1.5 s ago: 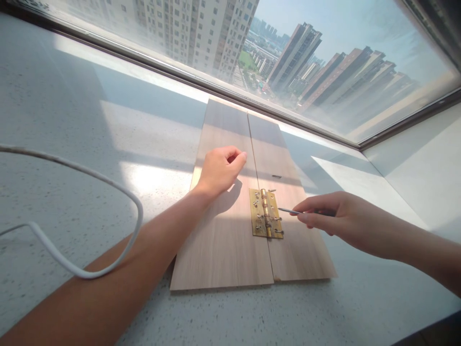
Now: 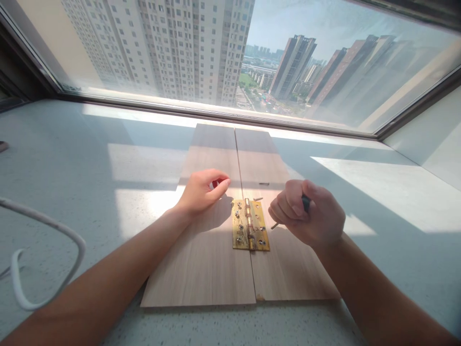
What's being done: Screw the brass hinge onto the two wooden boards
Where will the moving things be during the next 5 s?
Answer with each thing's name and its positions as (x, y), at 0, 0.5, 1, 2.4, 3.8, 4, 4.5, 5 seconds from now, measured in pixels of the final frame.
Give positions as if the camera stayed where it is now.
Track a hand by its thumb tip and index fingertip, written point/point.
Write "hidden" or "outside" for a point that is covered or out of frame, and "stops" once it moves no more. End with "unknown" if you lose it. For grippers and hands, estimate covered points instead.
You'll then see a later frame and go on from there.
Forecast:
black-handled screwdriver: (292, 212) (280, 215) (276, 222) (281, 217) (290, 233) (293, 236) (289, 234) (288, 241)
left hand: (227, 181)/(230, 186) (227, 181)/(229, 187) (231, 184)/(232, 189) (290, 228)/(291, 222) (298, 243)/(302, 235) (300, 244)/(304, 238) (302, 250)/(293, 233) (304, 255)/(298, 241)
right hand: (305, 177)/(309, 215) (286, 186)/(297, 219) (275, 202)/(284, 227) (287, 230)/(302, 230) (288, 245)/(312, 248) (292, 246)/(315, 251) (289, 255)/(308, 251) (304, 210)/(308, 226)

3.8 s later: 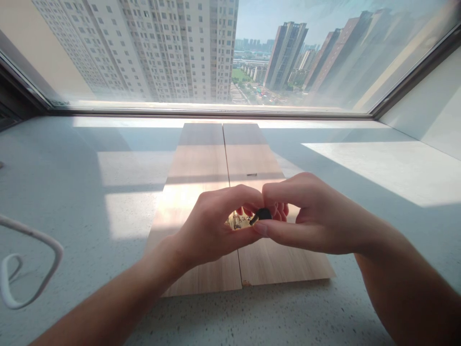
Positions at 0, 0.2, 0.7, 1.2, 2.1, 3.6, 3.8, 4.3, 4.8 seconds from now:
left hand: (270, 226)/(267, 217) (271, 227)/(270, 219) (272, 231)/(261, 215) (275, 236)/(267, 223) (274, 212)/(257, 245) (285, 208)/(250, 239) (311, 222)/(255, 236) (267, 213)/(272, 261) (297, 196)/(268, 235)
right hand: (257, 228)/(281, 228) (262, 228)/(283, 230) (258, 237)/(277, 231) (284, 195)/(292, 211) (293, 205)/(296, 223) (289, 213)/(295, 230) stops

